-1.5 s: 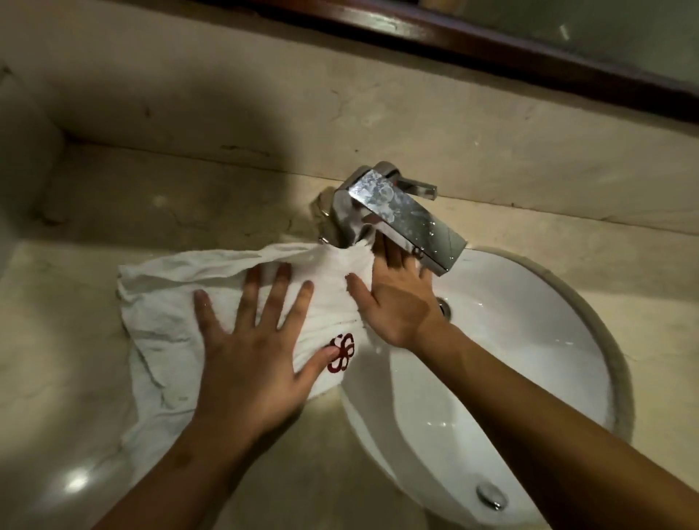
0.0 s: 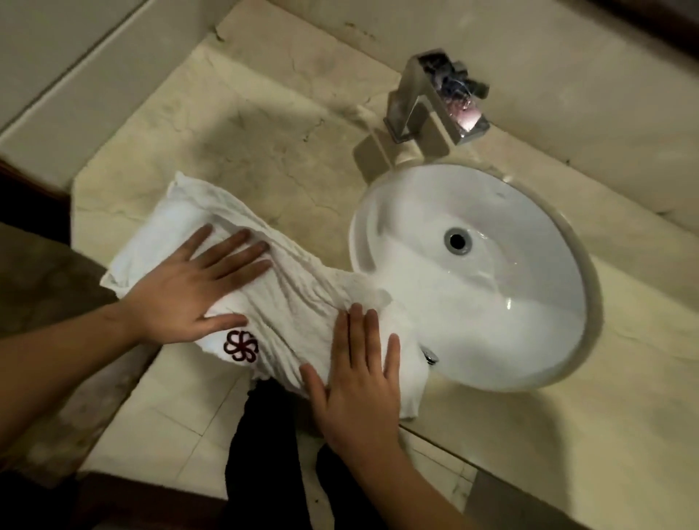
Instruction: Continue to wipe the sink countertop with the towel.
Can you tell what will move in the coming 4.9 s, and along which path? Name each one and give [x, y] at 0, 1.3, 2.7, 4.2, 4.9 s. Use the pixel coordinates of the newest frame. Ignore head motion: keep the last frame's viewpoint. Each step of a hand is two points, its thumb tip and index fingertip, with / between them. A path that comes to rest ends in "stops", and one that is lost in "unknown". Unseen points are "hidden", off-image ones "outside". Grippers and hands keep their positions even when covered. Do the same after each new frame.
white towel with red flower logo: [286, 297] [468, 404] outside [689, 478] outside
left hand: [247, 316]/[265, 256] [437, 436]/[457, 372] outside outside/[689, 456] outside
right hand: [309, 362]/[349, 315] [503, 463]/[516, 413] outside outside outside

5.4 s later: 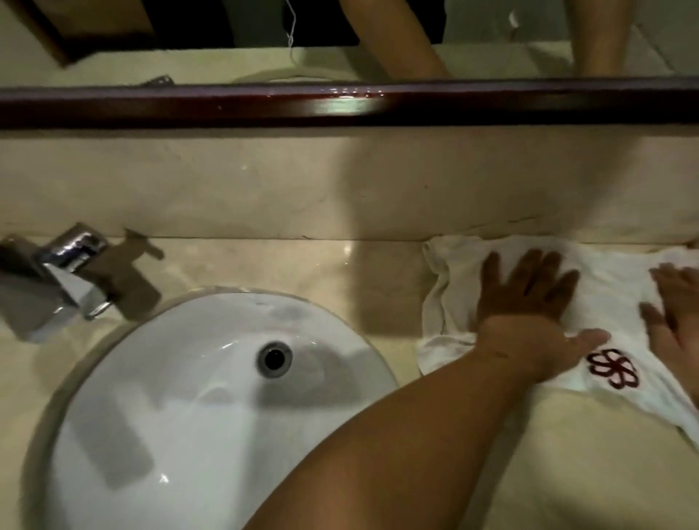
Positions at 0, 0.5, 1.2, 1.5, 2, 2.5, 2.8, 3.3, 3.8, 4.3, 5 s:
white towel with red flower logo: [532, 313] [477, 292] [273, 290] [254, 294] [320, 297] [461, 321] [526, 381] outside outside outside outside

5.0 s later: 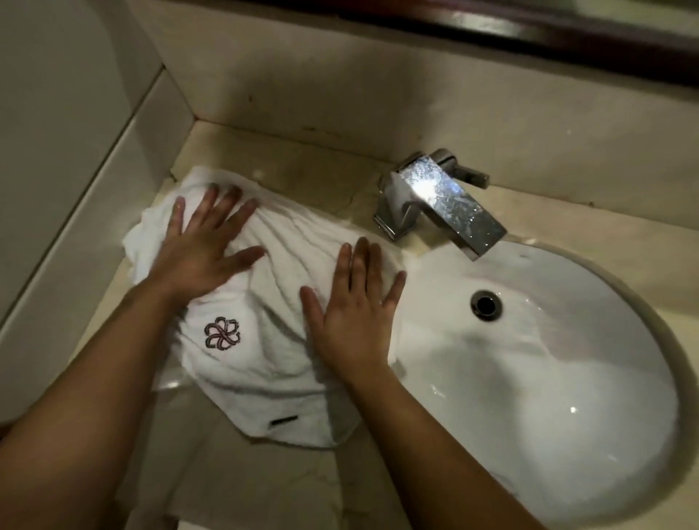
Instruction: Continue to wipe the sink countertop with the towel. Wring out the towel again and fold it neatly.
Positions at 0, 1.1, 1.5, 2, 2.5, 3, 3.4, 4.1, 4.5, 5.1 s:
white towel with red flower logo: [275, 297] outside hidden hidden hidden hidden hidden outside outside hidden
left hand: [259, 248]/[252, 199] [591, 363]/[639, 323] unknown
right hand: [306, 285]/[349, 244] outside unknown

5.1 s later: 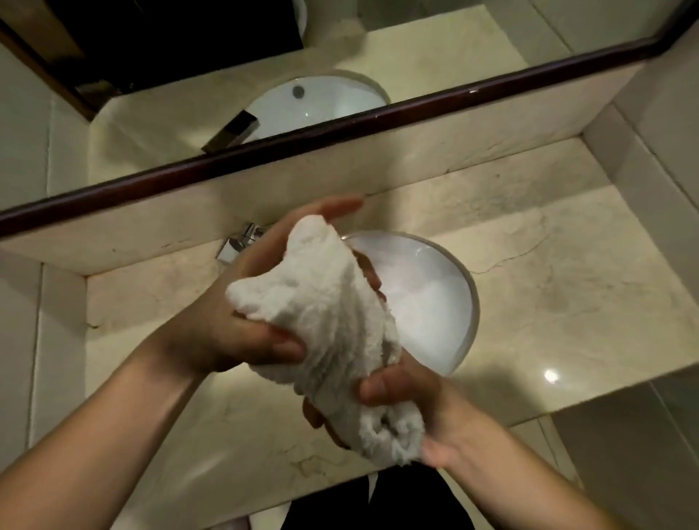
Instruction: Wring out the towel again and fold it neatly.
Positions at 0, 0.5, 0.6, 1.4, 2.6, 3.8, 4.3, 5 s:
white towel with red flower logo: [333, 333] [333, 346] [331, 343] [334, 321] [338, 338] [357, 302] [351, 313] [295, 187]
left hand: [277, 359]/[327, 285] [351, 320]/[347, 247] [354, 296]/[354, 269] [359, 279]/[355, 282] [339, 264]/[342, 298] [380, 253]/[362, 265] [335, 244]/[339, 279] [183, 62]/[258, 75]
right hand: [347, 432]/[293, 363] [325, 415]/[299, 349] [311, 401]/[291, 350] [311, 352]/[312, 338] [313, 393]/[317, 323] [344, 341]/[347, 296] [329, 337]/[353, 296] [348, 137]/[349, 148]

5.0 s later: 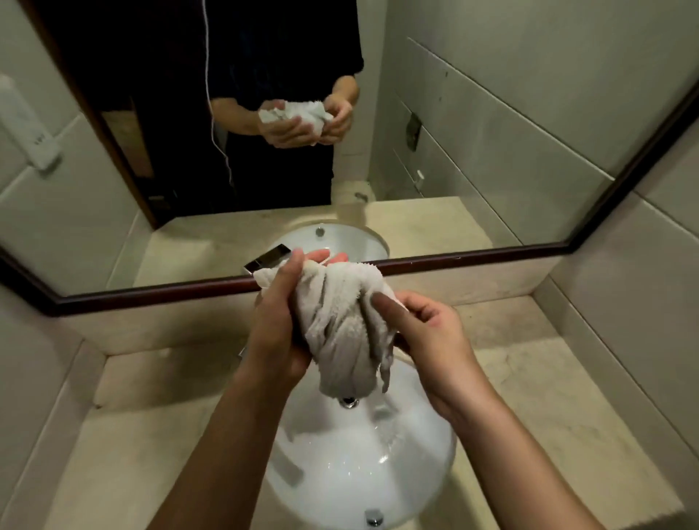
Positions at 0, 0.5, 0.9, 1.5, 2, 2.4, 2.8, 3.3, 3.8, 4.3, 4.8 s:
white towel with red flower logo: [341, 319] [332, 278] [360, 299] [383, 299] [423, 296] [421, 297] [412, 302] [386, 315] [464, 337] [451, 307] [373, 407]
left hand: [302, 256]/[329, 259] [186, 326]/[229, 324] [338, 346]/[318, 281] [351, 302]/[344, 254] [359, 331]/[349, 315] [315, 302]/[304, 293] [264, 304]/[254, 301] [214, 291]/[223, 251] [317, 338]/[349, 357] [297, 310]/[312, 290] [236, 314]/[252, 321]
right hand: [375, 301]/[372, 303] [434, 149]/[445, 169] [298, 136]/[330, 156] [428, 92]/[426, 119] [452, 88]/[472, 132] [578, 62]/[575, 104] [617, 65]/[602, 112] [582, 144]/[568, 170] [581, 118]/[583, 159] outside/[695, 331] [478, 323]/[461, 334]

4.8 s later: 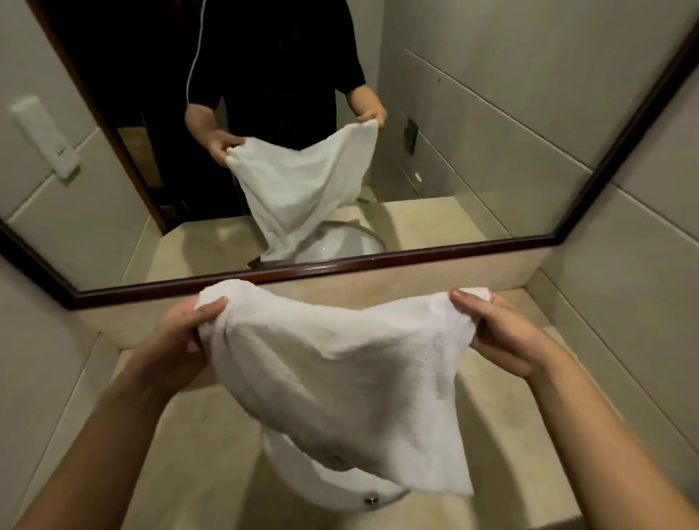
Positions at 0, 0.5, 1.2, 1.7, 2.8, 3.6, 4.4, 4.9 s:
white towel with red flower logo: [355, 372] [345, 300] [323, 277] [320, 272] [307, 296] [265, 379] [222, 343] [159, 345]
left hand: [233, 291]/[248, 300] [164, 236]/[190, 234] [118, 195]/[129, 197] [85, 183]/[85, 187] [77, 241]/[87, 242] [297, 273]/[282, 248] [142, 227]/[156, 200] [7, 262]/[5, 211]
right hand: [449, 296]/[434, 308] [497, 198]/[482, 214] [528, 162]/[517, 177] [524, 134]/[529, 145] [477, 179]/[488, 185] [330, 208]/[272, 263] [271, 302]/[260, 283] [249, 288]/[267, 299]

